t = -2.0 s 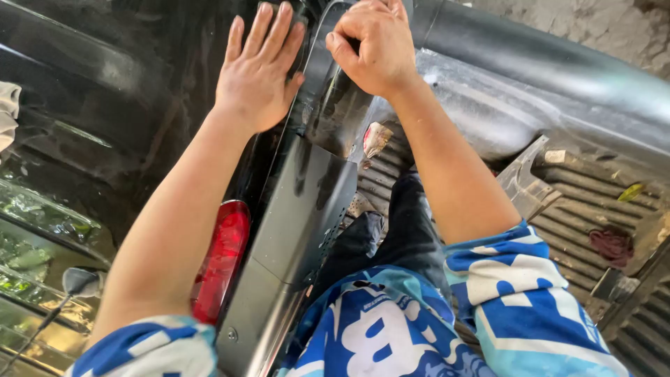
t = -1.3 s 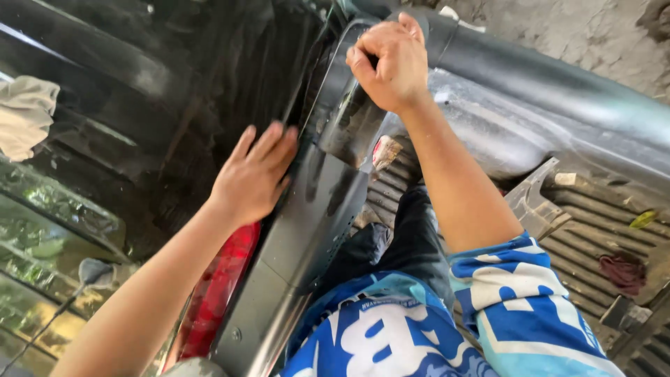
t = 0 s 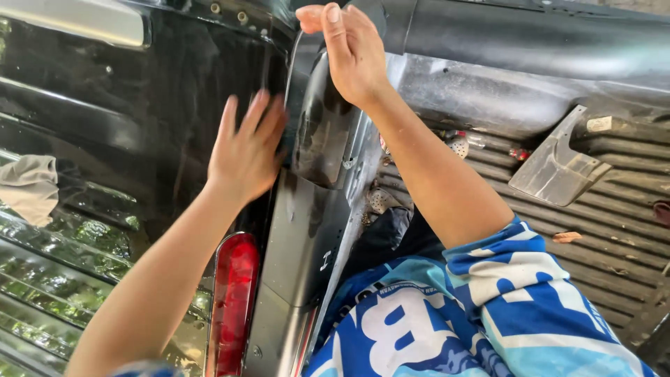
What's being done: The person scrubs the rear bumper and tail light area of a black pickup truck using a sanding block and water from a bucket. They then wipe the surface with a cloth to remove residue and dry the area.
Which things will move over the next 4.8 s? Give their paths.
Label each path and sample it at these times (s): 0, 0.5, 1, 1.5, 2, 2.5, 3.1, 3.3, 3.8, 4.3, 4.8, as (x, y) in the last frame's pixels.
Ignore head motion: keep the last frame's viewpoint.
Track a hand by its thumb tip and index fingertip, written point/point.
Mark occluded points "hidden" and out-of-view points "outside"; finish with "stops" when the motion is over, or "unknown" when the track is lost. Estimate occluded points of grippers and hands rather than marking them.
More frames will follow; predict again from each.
grey sandpaper piece: hidden hidden hidden hidden hidden (276, 188) (272, 156) hidden hidden hidden hidden
left hand: (283, 153)/(283, 111) (278, 159)/(282, 116) (269, 186)/(272, 151) (273, 219)/(282, 191) (275, 219)/(286, 200) (277, 225)/(286, 197) (289, 185)/(291, 148) (301, 114)/(305, 75) (295, 108)/(297, 70) (282, 180)/(288, 145) (296, 163)/(296, 127)
right hand: (340, 5)/(307, 17) (334, 18)/(312, 23) (315, 11)/(305, 24) (359, 17)/(351, 34) (373, 18)/(379, 38) (347, 29)/(340, 45) (334, 20)/(331, 37) (330, 30)/(323, 41) (326, 37)/(319, 45) (324, 44)/(319, 49) (331, 50)/(329, 55)

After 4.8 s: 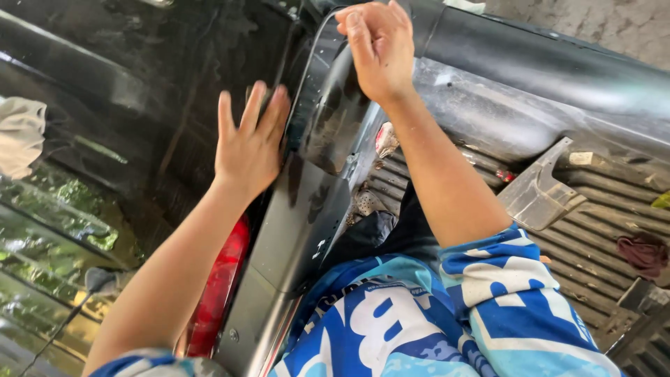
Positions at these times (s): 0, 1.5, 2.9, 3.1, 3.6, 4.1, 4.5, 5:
grey sandpaper piece: hidden hidden hidden (304, 12) (101, 82) (314, 138) (236, 179) hidden
left hand: (278, 139)/(284, 98) (287, 196)/(296, 155) (350, 107)/(354, 63) (341, 41)/outside (130, 81)/(82, 70) (307, 159)/(312, 144) outside (223, 340)/(192, 317)
right hand: (350, 15)/(343, 21) (396, 57)/(383, 57) (398, 97)/(393, 86) (399, 105)/(394, 96) (400, 96)/(393, 83) (320, 146)/(321, 104) (250, 184)/(242, 165) (252, 51)/(179, 11)

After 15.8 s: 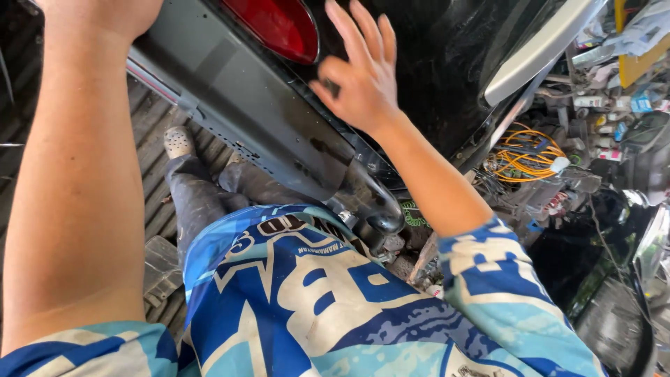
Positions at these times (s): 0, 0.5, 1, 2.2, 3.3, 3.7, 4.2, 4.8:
grey sandpaper piece: hidden hidden hidden (324, 58) outside (322, 10) outside outside
right hand: (323, 93)/(338, 90) (407, 174)/(421, 166) unknown

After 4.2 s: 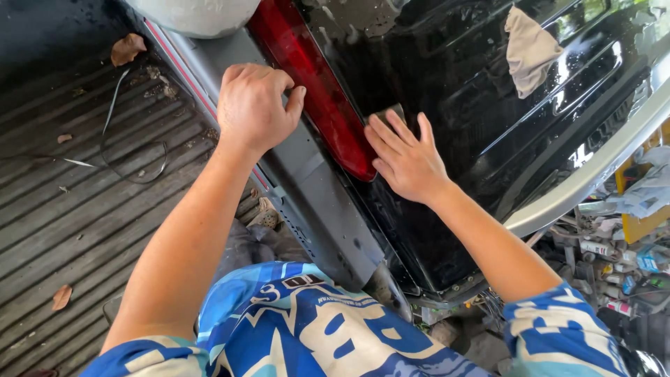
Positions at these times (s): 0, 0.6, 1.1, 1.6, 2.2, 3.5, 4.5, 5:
grey sandpaper piece: (388, 121) (381, 113) (362, 69) (344, 41) (363, 74) (351, 85) stops
beige cloth: (530, 50) (530, 50) (530, 50) (530, 50) (530, 50) (530, 50) outside outside
left hand: (300, 89)/(286, 96) (302, 92)/(288, 100) (304, 96)/(290, 98) (298, 94)/(284, 101) (298, 94)/(286, 101) (318, 91)/(308, 93) (332, 107)/(324, 83) (342, 94)/(336, 76)
right hand: (372, 158)/(365, 124) (363, 145)/(356, 109) (341, 105)/(334, 63) (320, 77)/(316, 29) (340, 120)/(336, 70) (471, 71)/(505, 42) outside outside

